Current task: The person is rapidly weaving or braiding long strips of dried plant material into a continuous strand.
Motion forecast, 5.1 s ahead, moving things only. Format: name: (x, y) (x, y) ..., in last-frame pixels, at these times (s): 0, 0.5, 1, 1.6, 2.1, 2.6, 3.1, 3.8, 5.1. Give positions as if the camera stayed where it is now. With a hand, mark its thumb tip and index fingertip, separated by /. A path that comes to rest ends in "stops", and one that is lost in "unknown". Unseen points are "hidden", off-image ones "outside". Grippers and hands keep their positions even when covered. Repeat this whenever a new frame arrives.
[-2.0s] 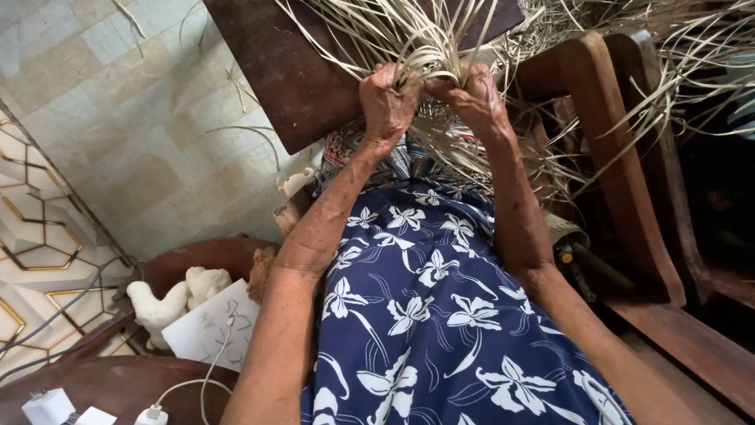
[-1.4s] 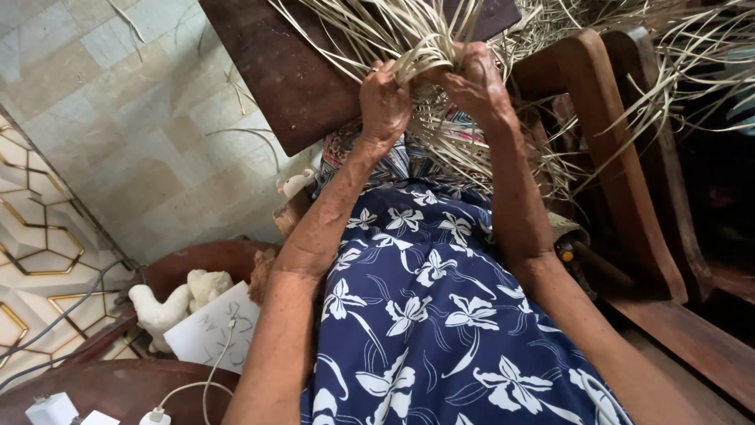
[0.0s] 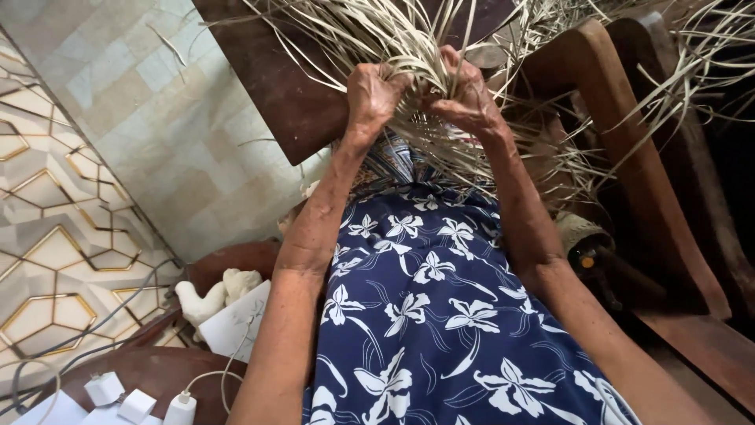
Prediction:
woven bundle of dried palm strips: (421, 71) (421, 71) (420, 64) (423, 49) (425, 58) (425, 55) (430, 52) (429, 62) (432, 62)
left hand: (414, 72)/(402, 71) (405, 76)/(397, 95) (437, 77)/(409, 78) (426, 64)/(406, 49) (421, 64)/(414, 72) (422, 66)/(410, 54) (424, 66)/(422, 65) (418, 79)/(394, 60) (416, 67)/(414, 52)
right hand: (421, 106)/(416, 88) (436, 77)/(441, 85) (427, 79)/(433, 97) (423, 70)/(428, 71) (420, 71)/(427, 72) (440, 71)/(426, 65) (433, 68)/(434, 66) outside (412, 148)/(441, 69)

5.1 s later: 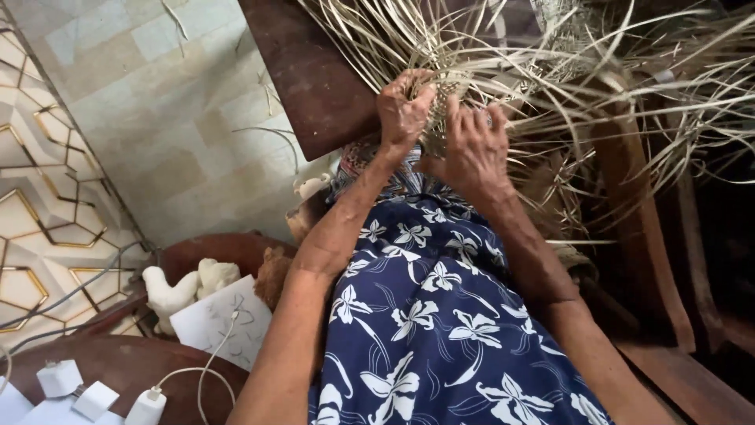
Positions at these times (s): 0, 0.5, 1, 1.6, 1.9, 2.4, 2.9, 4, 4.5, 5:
left hand: (428, 87)/(430, 72) outside outside (418, 93)/(410, 110) (431, 104)/(428, 86) (437, 85)/(410, 73) (441, 65)/(432, 81) (445, 90)/(447, 73) (446, 89)/(446, 74) (440, 87)/(440, 76)
right hand: (415, 165)/(455, 93) (439, 145)/(444, 141) (450, 137)/(451, 105) (446, 146)/(447, 102) (456, 137)/(450, 105) (456, 145)/(448, 108) (460, 136)/(446, 115) (460, 91)/(468, 52) (457, 99)/(461, 62) (457, 93)/(455, 69)

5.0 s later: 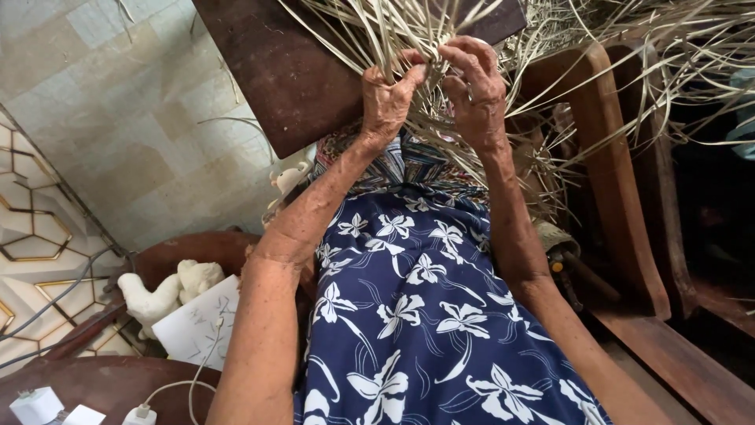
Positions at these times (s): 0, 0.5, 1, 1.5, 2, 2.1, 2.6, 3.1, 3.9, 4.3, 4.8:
woven bundle of dried palm strips: (432, 65) (436, 61) (435, 58) (426, 57) (438, 64) (438, 63) (443, 70) (440, 72) (450, 70) stops
left hand: (423, 69)/(423, 56) (434, 72)/(435, 64) (430, 75)/(429, 66) (408, 75)/(418, 74) (430, 104)/(412, 72) (423, 78)/(425, 68) (436, 86)/(437, 67) (424, 89)/(418, 80) (441, 86)/(438, 66) (431, 87)/(451, 68) (441, 83)/(442, 75)
right hand: (442, 75)/(439, 48) (431, 76)/(439, 69) (433, 67)/(442, 67) (429, 80)/(432, 83) (426, 102)/(425, 81) (437, 94)/(444, 65) (446, 84)/(445, 70) (449, 86)/(449, 69) (446, 87)/(460, 87) (438, 95)/(446, 84) (447, 84)/(446, 80)

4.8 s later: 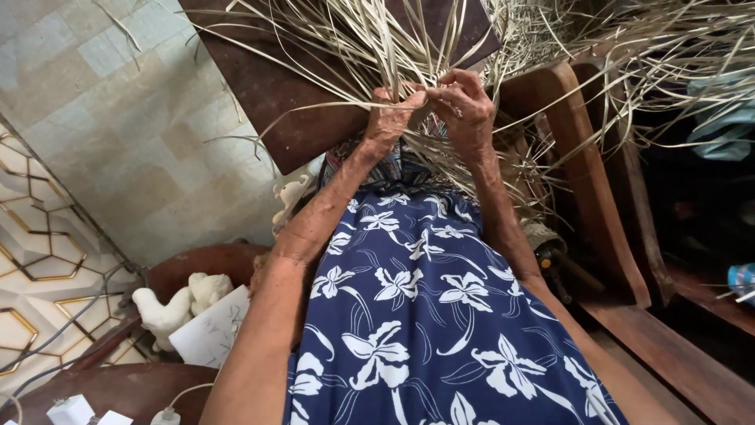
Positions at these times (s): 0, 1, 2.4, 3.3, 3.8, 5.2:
woven bundle of dried palm strips: (429, 85) (426, 83) (427, 90) (416, 99) stops
left hand: (426, 97)/(426, 90) (373, 147)/(372, 151) (416, 92)/(407, 92) (401, 118)/(392, 119) (398, 112)/(394, 109) (390, 119)/(387, 127)

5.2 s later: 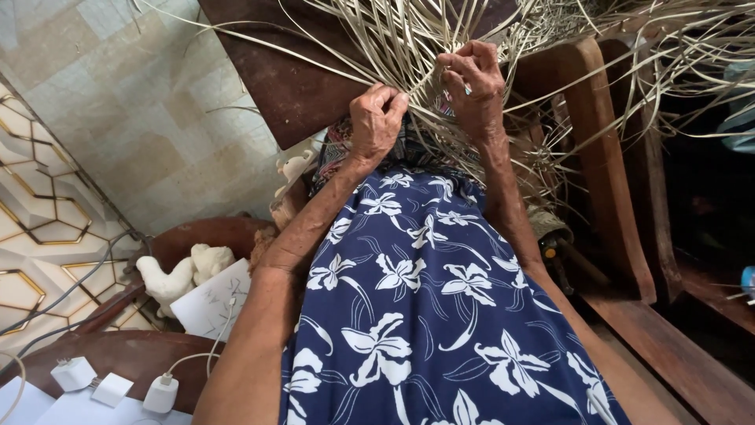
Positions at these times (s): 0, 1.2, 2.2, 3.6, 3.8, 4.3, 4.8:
left hand: (403, 97)/(400, 106) (412, 91)/(413, 89) (415, 89)/(412, 96) (425, 88)/(419, 91) (420, 88)/(416, 78) stops
right hand: (443, 70)/(442, 60) (420, 92)/(424, 98) (433, 94)/(432, 96) (422, 88)/(425, 91) (424, 84)/(430, 84) stops

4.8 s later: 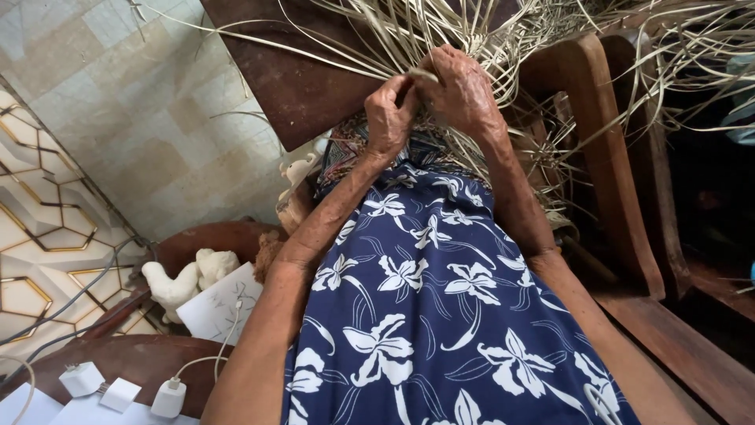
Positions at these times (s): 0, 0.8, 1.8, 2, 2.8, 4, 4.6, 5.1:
left hand: (420, 89)/(417, 77) (416, 80)/(413, 87) (422, 84)/(418, 94) (424, 86)/(424, 91) (429, 85)/(424, 93) (425, 87)/(423, 88) (422, 83)/(422, 79) (424, 86)/(428, 71)
right hand: (420, 78)/(427, 80) (447, 81)/(459, 85) (440, 99)/(442, 111) (437, 95)/(438, 106) (421, 86)/(429, 82) (429, 106)/(430, 94) (435, 81)/(438, 73) (428, 81)/(436, 66)

